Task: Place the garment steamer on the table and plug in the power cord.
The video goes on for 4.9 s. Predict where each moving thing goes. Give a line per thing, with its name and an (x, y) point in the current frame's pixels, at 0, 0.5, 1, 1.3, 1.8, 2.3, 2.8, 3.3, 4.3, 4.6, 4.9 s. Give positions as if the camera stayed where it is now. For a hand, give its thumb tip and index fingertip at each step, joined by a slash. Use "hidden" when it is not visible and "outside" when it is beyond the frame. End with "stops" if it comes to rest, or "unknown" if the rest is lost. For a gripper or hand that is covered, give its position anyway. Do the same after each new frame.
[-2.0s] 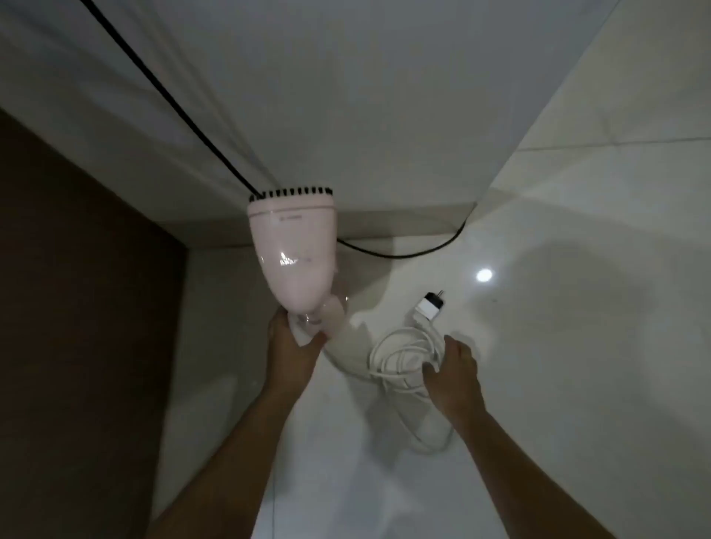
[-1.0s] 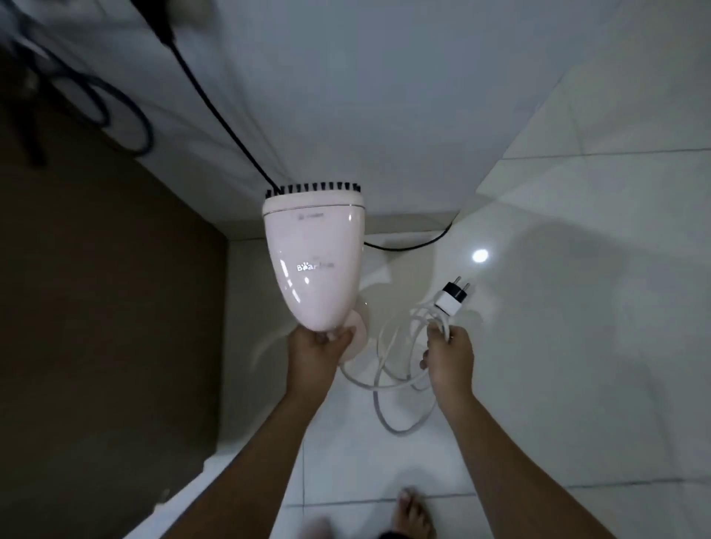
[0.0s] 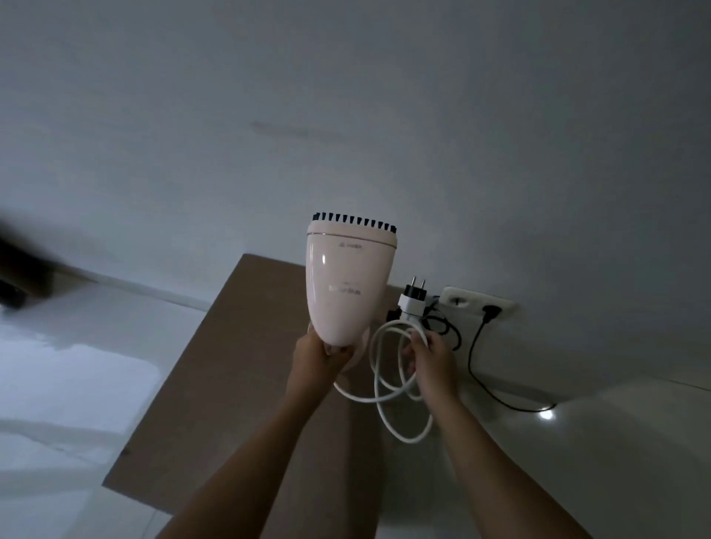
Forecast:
pink garment steamer: (347, 291) (306, 276) (307, 276) (307, 273) (305, 271) (305, 268) (306, 281) stops
white power cord with plug: (400, 361) (368, 347) (374, 360) (368, 361) (365, 372) (375, 371) (396, 382) (398, 388) stops
left hand: (351, 345)/(342, 325) (319, 327)/(309, 313) (323, 324)/(314, 308) (325, 322)/(312, 311) (327, 326)/(309, 306) (327, 323)/(310, 312) (377, 335)/(380, 330) (380, 307)/(386, 295) (385, 304)/(387, 286) stops
right hand: (415, 332)/(406, 345) (387, 324)/(377, 326) (402, 344)/(392, 338) (403, 321)/(390, 342) (360, 321)/(375, 323) (396, 319)/(403, 308) (427, 329)/(436, 335) (438, 323)/(438, 332) (446, 313)/(464, 309) (447, 310)/(463, 311) (448, 306)/(465, 312)

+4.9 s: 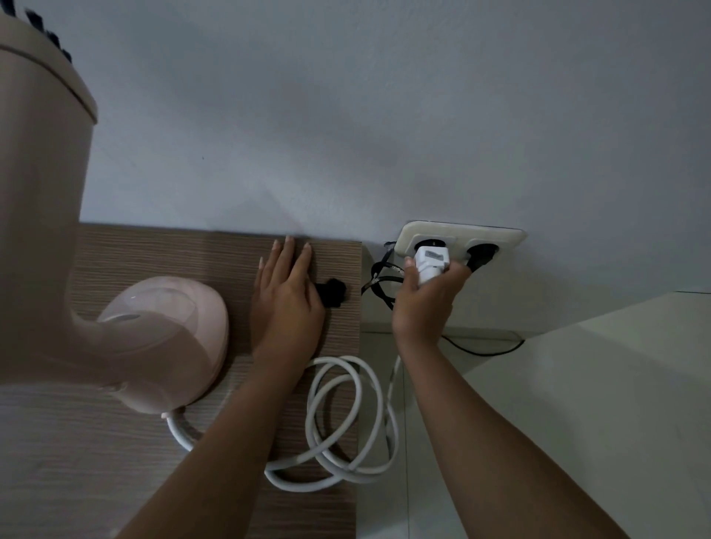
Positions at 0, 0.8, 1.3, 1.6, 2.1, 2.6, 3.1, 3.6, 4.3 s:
pink garment steamer: (56, 283) (56, 283) (56, 283) (56, 283) (56, 283) (19, 225) (17, 214) (47, 209) (53, 208)
white power cord with plug: (350, 417) (350, 415) (348, 412) (335, 409) (325, 418) (345, 400) stops
left hand: (302, 275)/(303, 239) (303, 277)/(304, 240) (304, 293)/(306, 258) (299, 328)/(301, 289) (271, 398)/(273, 358) (153, 417)/(97, 359) (149, 399)/(94, 318) (159, 401)/(99, 317) (155, 404)/(97, 322)
right hand: (411, 257)/(439, 262) (411, 254)/(436, 260) (416, 270)/(450, 256) (352, 328)/(365, 316) (348, 397)/(358, 358) (135, 384)/(174, 309) (112, 378)/(135, 325) (128, 387)/(151, 318) (139, 385)/(163, 317)

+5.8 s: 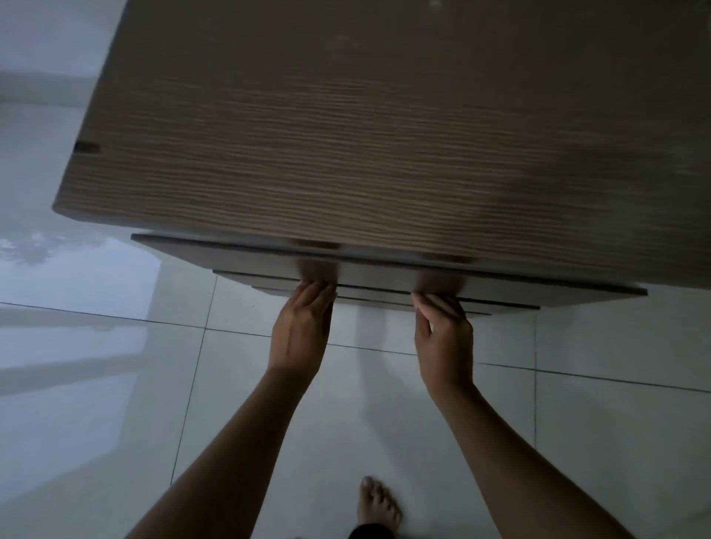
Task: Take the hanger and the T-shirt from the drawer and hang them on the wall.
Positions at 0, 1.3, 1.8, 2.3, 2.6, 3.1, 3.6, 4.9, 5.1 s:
orange plastic hanger: hidden (357, 339) (361, 332) (365, 359) (364, 387) (373, 517) outside (398, 322) (395, 317)
wood-front white drawer: (375, 297) (355, 396) (359, 393) (355, 396) (355, 398) (353, 413) (350, 423) (365, 302) (365, 299)
left hand: (330, 310)/(333, 288) (293, 478)/(298, 460) (292, 468)/(296, 461) (288, 473)/(295, 467) (290, 481)/(297, 467) (273, 498)/(276, 473) (250, 499)/(257, 478) (291, 295)/(295, 283) (292, 289)/(296, 279)
right hand: (419, 314)/(414, 294) (379, 411)/(380, 405) (367, 371)/(379, 366) (379, 392)/(379, 369) (383, 399)/(370, 399) (411, 467)/(410, 490) outside (410, 300)/(415, 292) (408, 295)/(414, 290)

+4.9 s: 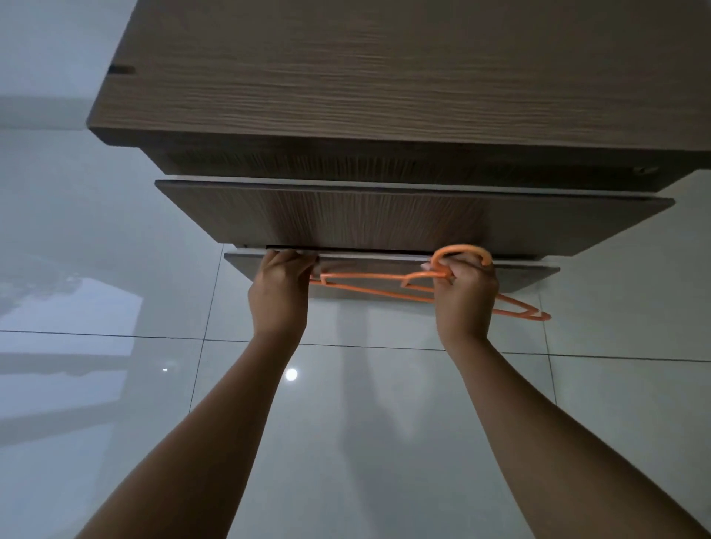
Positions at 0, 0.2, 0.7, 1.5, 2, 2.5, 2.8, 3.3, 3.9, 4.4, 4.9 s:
orange plastic hanger: (422, 286) (419, 280) (452, 271) (466, 329) outside outside outside outside hidden hidden hidden
black sunset-print T-shirt: hidden hidden hidden (414, 337) (414, 337) (414, 337) (387, 325) (396, 329) hidden hidden hidden
wood-front white drawer: (387, 269) (386, 265) (394, 249) hidden hidden hidden hidden hidden hidden hidden hidden
wood-front white drawer: (405, 220) (405, 220) (405, 212) (405, 258) (417, 367) (413, 371) (406, 372) (402, 369) (653, 152) stops
left hand: (310, 267)/(313, 255) (310, 261)/(313, 252) (310, 212)/(302, 174) (289, 299)/(300, 278) (282, 521)/(285, 502) (490, 284)/(485, 277) (503, 275)/(489, 216) (522, 261)/(501, 245) unknown
right hand: (431, 265)/(434, 258) (428, 260)/(433, 255) (454, 242)/(470, 205) (466, 293)/(470, 284) (479, 526)/(489, 497) (545, 498)/(527, 485) (527, 487)/(516, 486) (529, 508)/(523, 494) unknown

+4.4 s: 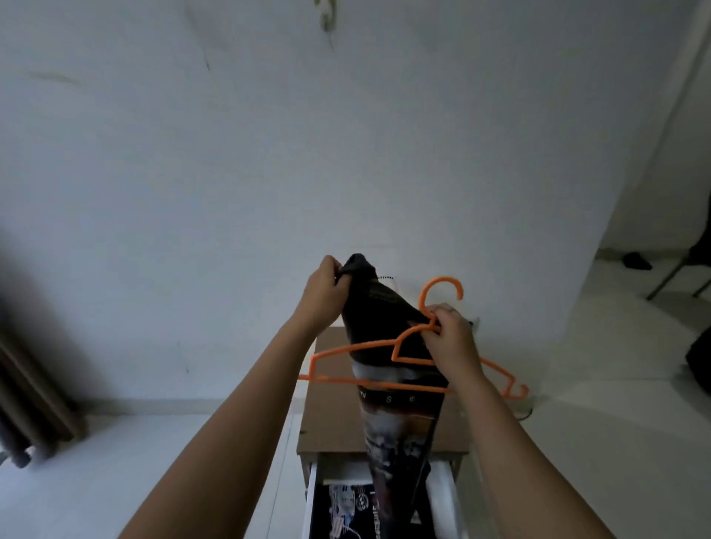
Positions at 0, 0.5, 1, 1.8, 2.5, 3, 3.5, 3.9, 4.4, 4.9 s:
orange plastic hanger: (413, 353) (398, 297) (372, 316) (295, 194) (280, 261) (221, 240) (182, 211) (139, 203) (122, 193) (140, 130)
black sunset-print T-shirt: (394, 395) (347, 344) (297, 335) (272, 368) (244, 349) (239, 364) (195, 368) (172, 369) (174, 342) (182, 249)
left hand: (346, 270)/(344, 275) (316, 233)/(315, 243) (281, 215)/(289, 226) (276, 241)/(285, 256) (178, 224)/(189, 242) (190, 219)/(196, 240) (150, 215)/(151, 228) (103, 211)/(107, 225) (109, 205)/(115, 212) (116, 143)/(119, 152)
right hand: (418, 320)/(416, 312) (423, 278)/(420, 270) (411, 295)/(407, 308) (361, 188)/(337, 191) (334, 245)/(322, 268) (269, 206)/(265, 234) (226, 176)/(230, 188) (259, 206)/(271, 230) (232, 192)/(237, 206) (214, 141)/(221, 147)

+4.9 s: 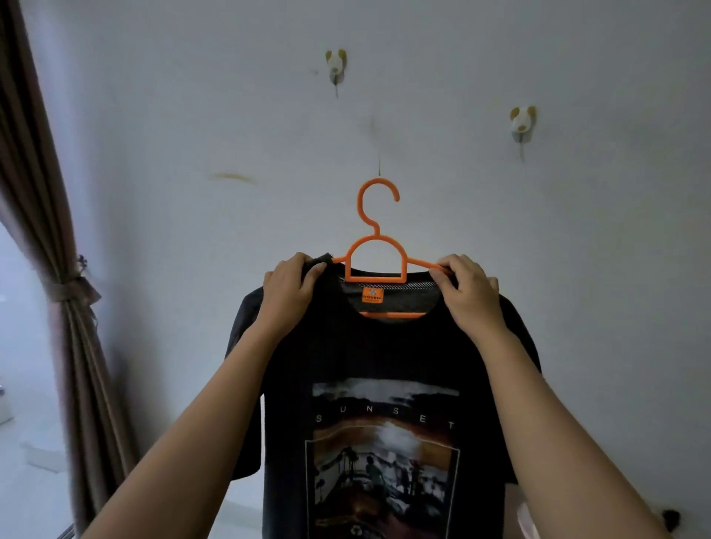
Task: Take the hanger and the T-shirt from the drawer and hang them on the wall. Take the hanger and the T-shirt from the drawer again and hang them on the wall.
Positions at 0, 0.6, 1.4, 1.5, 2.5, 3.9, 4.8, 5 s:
orange plastic hanger: (375, 262) (338, 163) (330, 134) (331, 135) (335, 136) hidden hidden hidden
black sunset-print T-shirt: (383, 413) (342, 249) (331, 200) (332, 201) (338, 252) hidden hidden hidden
left hand: (320, 262)/(316, 271) (298, 172)/(297, 167) (298, 142)/(298, 135) (298, 146)/(297, 136) (347, 257)/(338, 241) outside outside outside
right hand: (434, 268)/(435, 273) (381, 167)/(382, 165) (367, 137)/(368, 134) (372, 144)/(371, 134) (428, 262)/(425, 247) outside outside outside

